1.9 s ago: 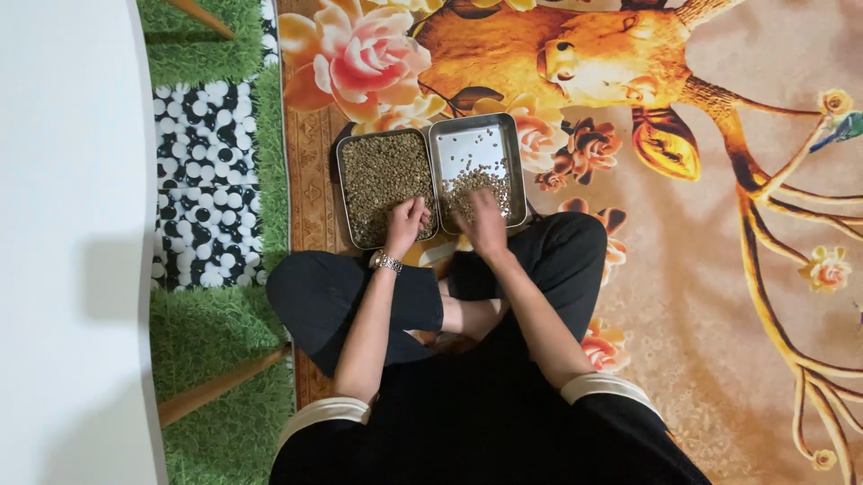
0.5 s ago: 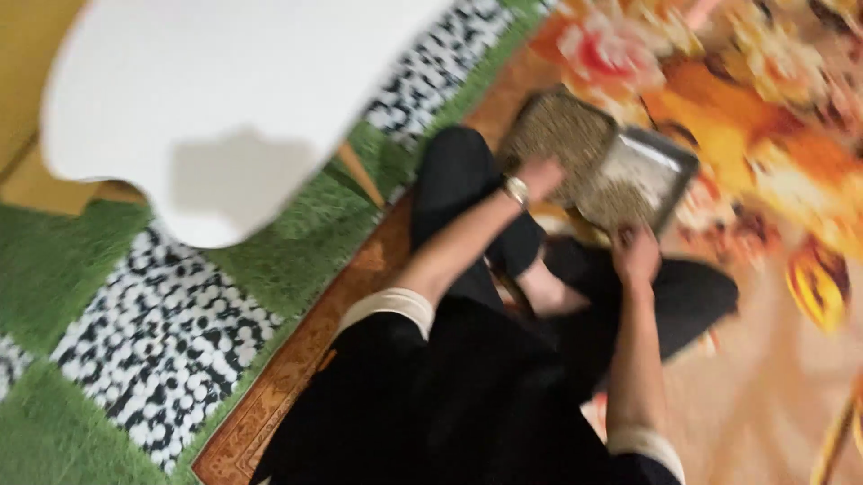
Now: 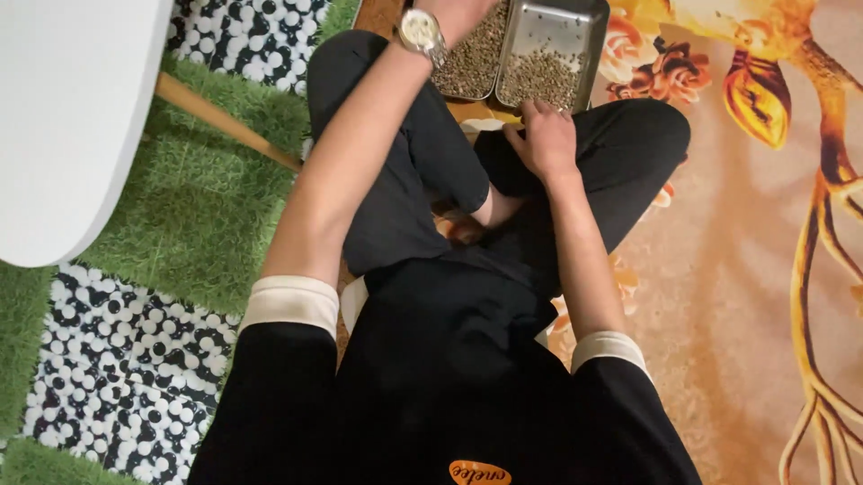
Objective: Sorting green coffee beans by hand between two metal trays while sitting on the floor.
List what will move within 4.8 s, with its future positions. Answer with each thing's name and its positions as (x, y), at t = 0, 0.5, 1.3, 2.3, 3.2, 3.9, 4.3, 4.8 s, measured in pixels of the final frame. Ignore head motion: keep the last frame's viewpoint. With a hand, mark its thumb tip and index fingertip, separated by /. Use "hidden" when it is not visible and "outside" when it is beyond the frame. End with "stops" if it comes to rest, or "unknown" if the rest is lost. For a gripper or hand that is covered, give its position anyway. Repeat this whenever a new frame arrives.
right hand: (506, 128)/(521, 118) (508, 120)/(518, 108) (483, 138)/(490, 132) (512, 100)/(522, 82) (496, 85)/(500, 85) (464, 52)/(469, 64) (499, 64)/(505, 68) (463, 35)/(462, 40)

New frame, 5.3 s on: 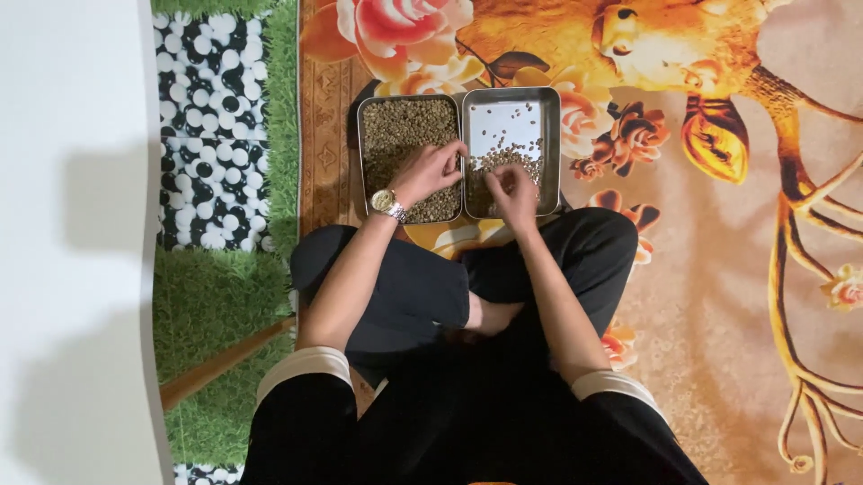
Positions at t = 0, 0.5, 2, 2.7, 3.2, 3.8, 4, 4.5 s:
left hand: (454, 174)/(462, 157) (447, 178)/(463, 145) (436, 164)/(430, 167) (444, 177)/(429, 181) (445, 176)/(428, 180) (436, 151)/(436, 162) (428, 142)/(441, 153) (424, 146)/(436, 155)
right hand: (484, 175)/(494, 173) (453, 172)/(457, 177) (501, 189)/(504, 188) (500, 192)/(503, 188) (494, 192)/(496, 188) (440, 160)/(442, 156) (450, 154)/(449, 151) (440, 159)/(442, 155)

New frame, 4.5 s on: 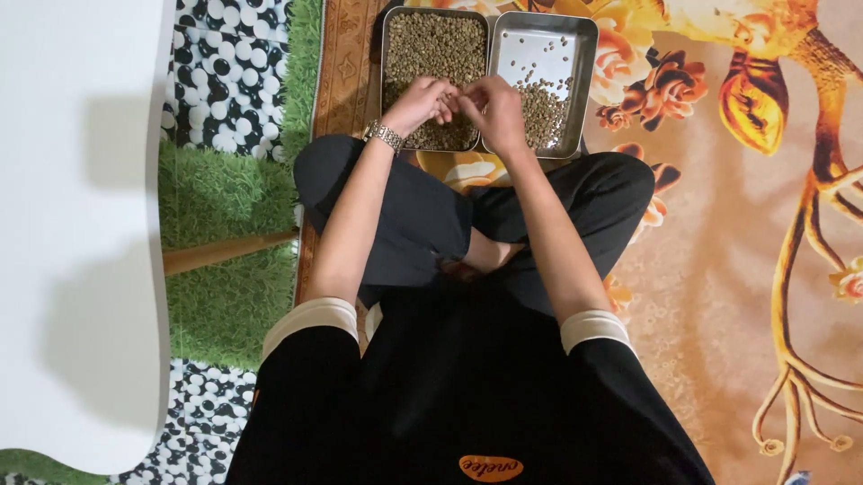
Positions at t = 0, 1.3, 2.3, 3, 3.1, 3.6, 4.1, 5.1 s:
left hand: (448, 85)/(460, 96) (441, 94)/(446, 90) (450, 84)/(453, 103) (445, 116)/(456, 89) (448, 123)/(463, 91) (454, 99)/(464, 60) (430, 86)/(434, 71) (433, 76)/(436, 85)
right hand: (464, 100)/(467, 96) (451, 103)/(452, 96) (453, 100)/(457, 95) (451, 103)/(452, 119) (455, 111)/(450, 120) (494, 114)/(501, 109) (507, 118)/(510, 119) (456, 97)/(459, 92)

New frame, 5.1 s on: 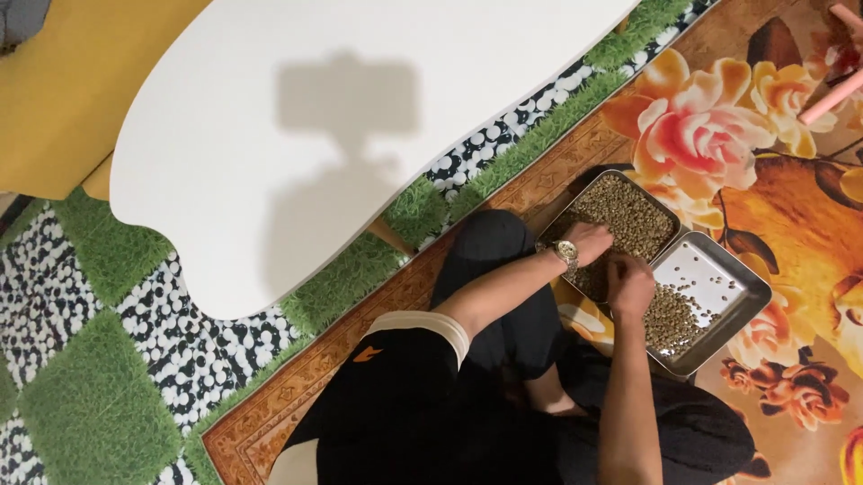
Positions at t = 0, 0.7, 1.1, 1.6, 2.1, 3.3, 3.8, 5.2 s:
left hand: (604, 238)/(601, 245) (615, 279)/(617, 270) (600, 276)/(604, 265) (565, 220)/(572, 222) (573, 224)/(579, 222) (642, 307)/(654, 297) (600, 242)/(607, 233) (584, 256)/(582, 251)
right hand: (611, 262)/(615, 260) (621, 274)/(620, 280) (620, 279)/(621, 281) (645, 314)/(650, 313) (648, 311)/(649, 309) (646, 308)/(646, 305) (660, 310)/(660, 311) (650, 311)/(652, 312)

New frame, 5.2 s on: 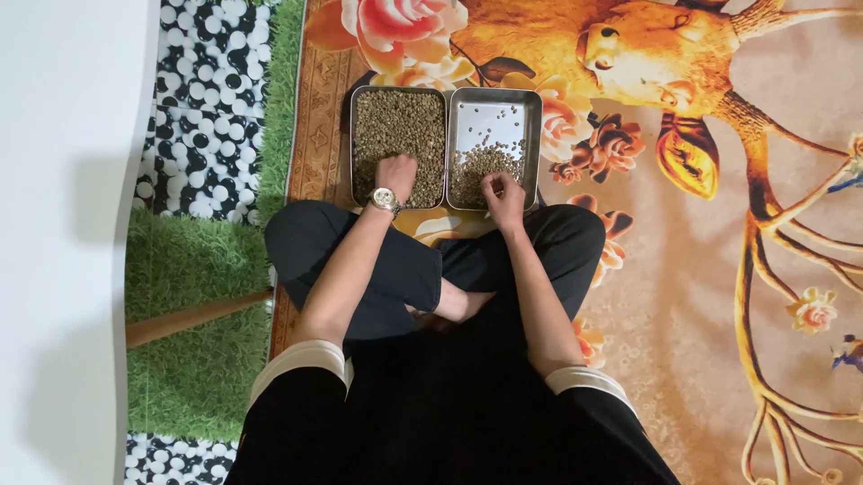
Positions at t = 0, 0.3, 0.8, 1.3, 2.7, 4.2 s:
left hand: (411, 171)/(407, 168) (414, 166)/(419, 157) (466, 200)/(466, 191) (468, 200)/(474, 184) (460, 175)/(461, 174) (428, 148)/(432, 140)
right hand: (483, 182)/(486, 182) (482, 183)/(485, 182) (466, 201)/(467, 197) (467, 194)/(473, 194) (466, 180)/(463, 182) (488, 171)/(491, 170)

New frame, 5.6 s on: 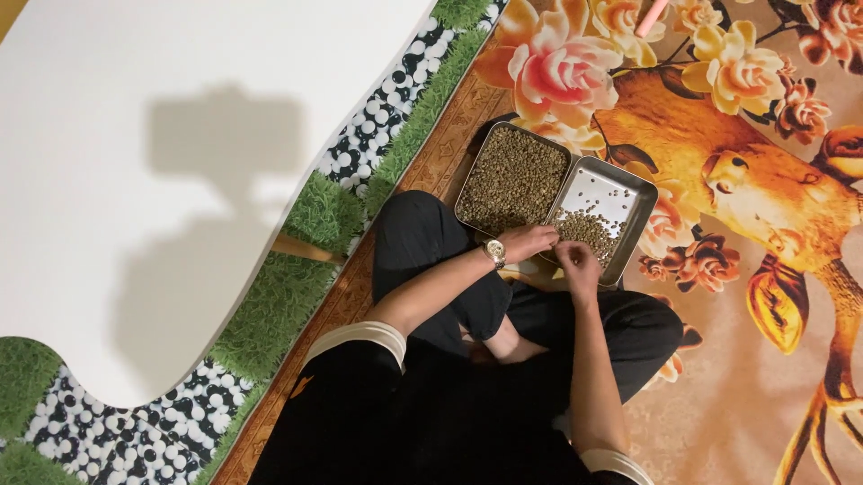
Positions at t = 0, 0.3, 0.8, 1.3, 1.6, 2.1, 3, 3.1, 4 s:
left hand: (557, 247)/(552, 243) (551, 246)/(573, 236) (547, 253)/(570, 241) (543, 171)/(553, 155) (498, 190)/(505, 182) (493, 187)/(499, 181) (527, 205)/(530, 199) (525, 206)/(527, 202) (530, 205)/(539, 191)
right hand: (556, 245)/(563, 242) (549, 249)/(553, 248) (548, 251)/(553, 250) (574, 243)/(585, 242) (563, 247)/(566, 243) (554, 242)/(557, 240) (528, 206)/(529, 204) (528, 208)/(531, 208) (532, 198)/(533, 201)

